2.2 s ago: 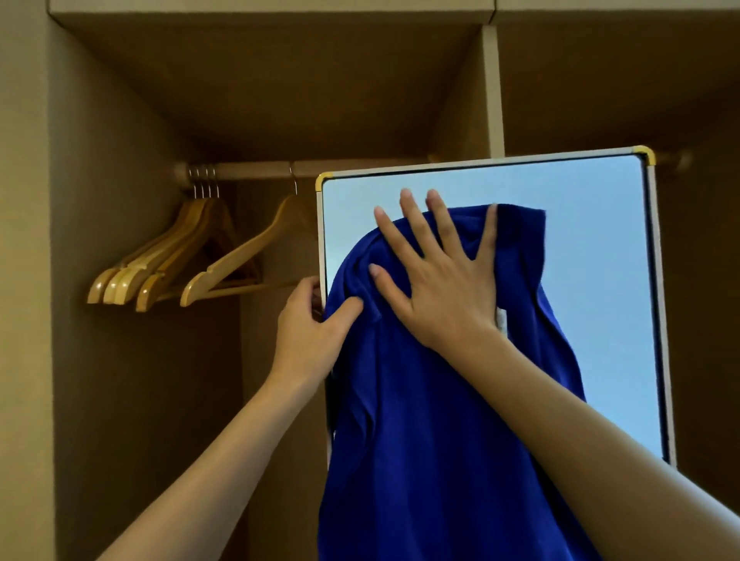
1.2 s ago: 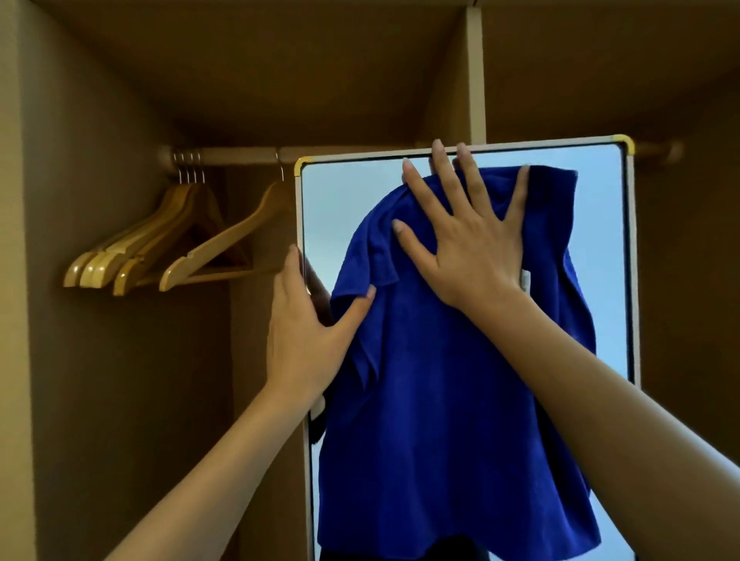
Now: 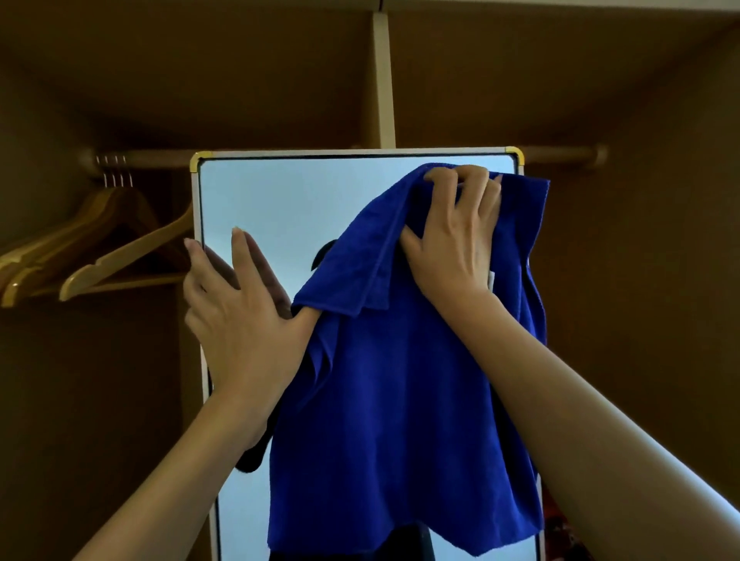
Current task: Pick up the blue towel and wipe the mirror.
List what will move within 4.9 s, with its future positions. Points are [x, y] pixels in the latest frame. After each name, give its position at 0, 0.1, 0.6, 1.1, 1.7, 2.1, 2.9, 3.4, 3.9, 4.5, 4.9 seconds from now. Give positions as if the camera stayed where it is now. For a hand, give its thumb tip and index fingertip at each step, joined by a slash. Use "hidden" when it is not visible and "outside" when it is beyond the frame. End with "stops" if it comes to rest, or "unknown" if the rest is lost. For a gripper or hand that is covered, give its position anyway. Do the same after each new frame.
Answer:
blue towel: [412, 365] [412, 367] [412, 373] [415, 379] [445, 358] [423, 398] [440, 413] [439, 423] [377, 460] [335, 460] [341, 493]
left hand: [321, 289]/[233, 231] [319, 288]/[236, 231] [317, 298]/[239, 237] [322, 305]/[237, 239] [342, 298]/[222, 229] [325, 315]/[228, 229] [325, 326]/[223, 245] [312, 377]/[201, 321] [275, 409]/[199, 326] [274, 433]/[198, 333] [192, 400]/[212, 373]
right hand: [404, 213]/[431, 182] [406, 215]/[428, 186] [393, 228]/[424, 187] [388, 241]/[422, 183] [406, 222]/[435, 161] [385, 273]/[409, 213] [411, 280]/[435, 225] [388, 289]/[413, 233] [310, 345]/[324, 283] [261, 338]/[273, 273] [283, 364]/[292, 301]

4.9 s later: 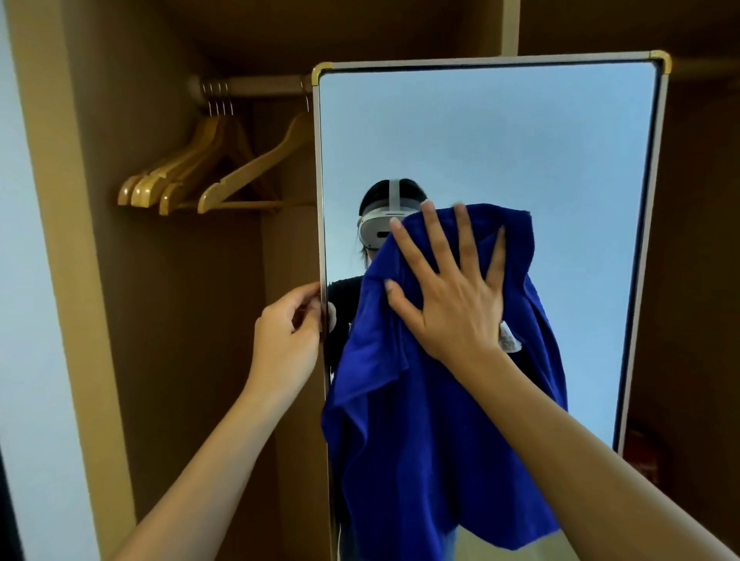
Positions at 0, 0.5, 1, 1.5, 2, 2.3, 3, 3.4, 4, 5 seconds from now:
blue towel: [443, 387] [392, 395] [410, 405] [404, 448] [503, 415] [526, 432] [562, 423] [588, 425] [585, 428] [590, 501]
left hand: [314, 301]/[328, 281] [332, 292]/[347, 296] [318, 281]/[343, 288] [331, 293]/[334, 278] [412, 319]/[380, 268] [496, 378]/[488, 322] [507, 379]/[491, 326] [538, 365]/[523, 317] [516, 384]/[493, 336] [525, 448]/[506, 400]
right hand: [390, 277]/[401, 218] [332, 292]/[340, 236] [356, 294]/[368, 239] [360, 354]/[367, 299] [448, 301]/[469, 247] [473, 326]/[493, 272] [505, 320]/[527, 266] [538, 314]/[562, 263] [512, 326]/[526, 272] [524, 391]/[532, 341]

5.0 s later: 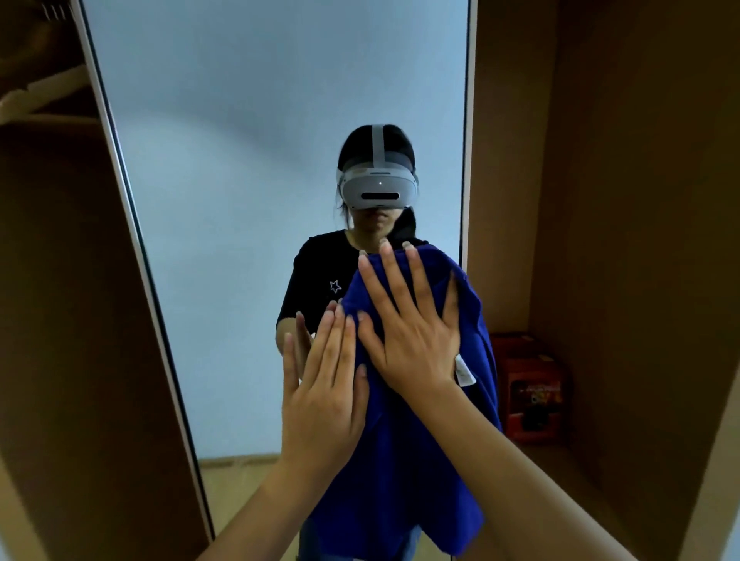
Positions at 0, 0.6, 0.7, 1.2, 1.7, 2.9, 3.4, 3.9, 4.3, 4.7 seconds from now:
blue towel: [409, 405] [386, 399] [383, 413] [397, 431] [376, 453] [306, 436] [269, 476] [225, 460] [276, 470] [245, 463]
left hand: [357, 360]/[343, 316] [325, 346]/[305, 304] [325, 365]/[305, 323] [306, 378]/[274, 324] [198, 345]/[153, 309] [162, 346]/[155, 315] [154, 348]/[164, 316] [146, 341]/[170, 311] [153, 341]/[172, 316] [158, 340]/[171, 314]
right hand: [363, 305]/[368, 253] [327, 293]/[333, 237] [327, 314]/[333, 259] [341, 329]/[362, 270] [326, 357]/[337, 301] [252, 341]/[260, 282] [229, 388]/[228, 336] [176, 374]/[174, 319] [242, 373]/[244, 323] [196, 380]/[196, 326]

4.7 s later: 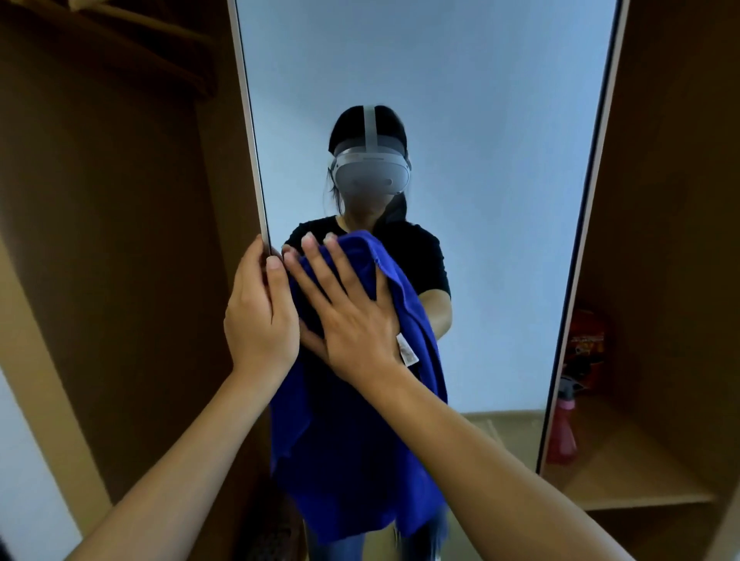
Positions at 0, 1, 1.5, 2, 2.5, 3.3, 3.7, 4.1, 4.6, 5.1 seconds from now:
blue towel: [358, 391] [469, 397] [506, 375] [525, 409] [512, 424] [488, 465] [493, 499] [495, 485] [499, 507] [469, 513]
left hand: [272, 258]/[267, 239] [310, 269]/[254, 243] [324, 267]/[255, 245] [300, 282]/[267, 274] [294, 320]/[283, 315] [303, 405]/[282, 378] [324, 420]/[284, 396] stops
right hand: [295, 310]/[298, 250] [421, 315]/[436, 259] [457, 282]/[480, 226] [470, 328]/[486, 274] [448, 343]/[464, 290] [449, 378]/[468, 328] [465, 406]/[484, 361] [461, 392]/[484, 346] [467, 416]/[483, 373] [424, 427]/[436, 384]

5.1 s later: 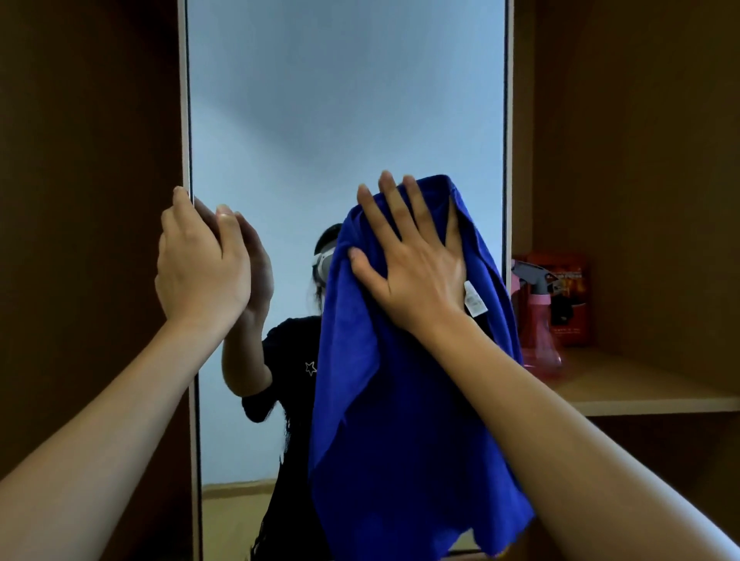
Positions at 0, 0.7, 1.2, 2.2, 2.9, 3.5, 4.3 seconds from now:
blue towel: [416, 376] [376, 368] [374, 388] [302, 370] [324, 413] [278, 468] [311, 494]
left hand: [223, 205]/[183, 184] [200, 243]/[194, 237] [189, 241]/[197, 237] [176, 237]/[205, 266] [167, 296]/[216, 335] [172, 301]/[215, 311] [221, 424]/[198, 360]
right hand: [355, 245]/[368, 185] [308, 222]/[327, 161] [310, 243]/[326, 186] [227, 225]/[237, 162] [259, 283]/[264, 221] [205, 361]/[206, 302] [249, 371]/[253, 311]

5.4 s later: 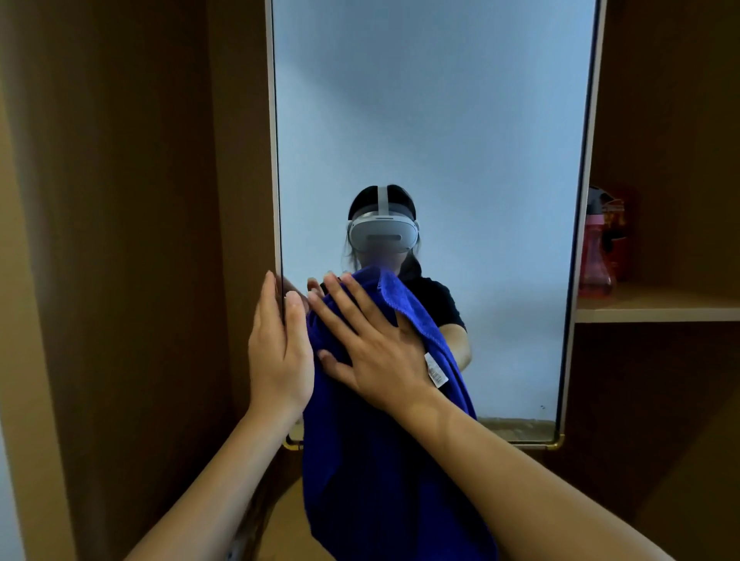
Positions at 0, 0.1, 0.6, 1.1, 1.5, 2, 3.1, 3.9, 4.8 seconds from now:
blue towel: [390, 426] [395, 421] [342, 440] [381, 448] [353, 481] [413, 466] [517, 477] [523, 425] [530, 373]
left hand: [290, 297]/[270, 270] [279, 294]/[270, 270] [275, 297]/[272, 272] [292, 341]/[286, 329] [294, 344]/[289, 333] [301, 346]/[289, 336] [374, 338]/[330, 296] [488, 431]/[487, 375] [491, 364]/[471, 313]
right hand: [324, 340]/[322, 284] [328, 332]/[326, 275] [287, 361]/[291, 305] [321, 366]/[320, 312] [297, 415]/[305, 358] [350, 389]/[351, 336] [466, 400]/[475, 345] [477, 334]/[493, 284] [481, 277]/[528, 225]

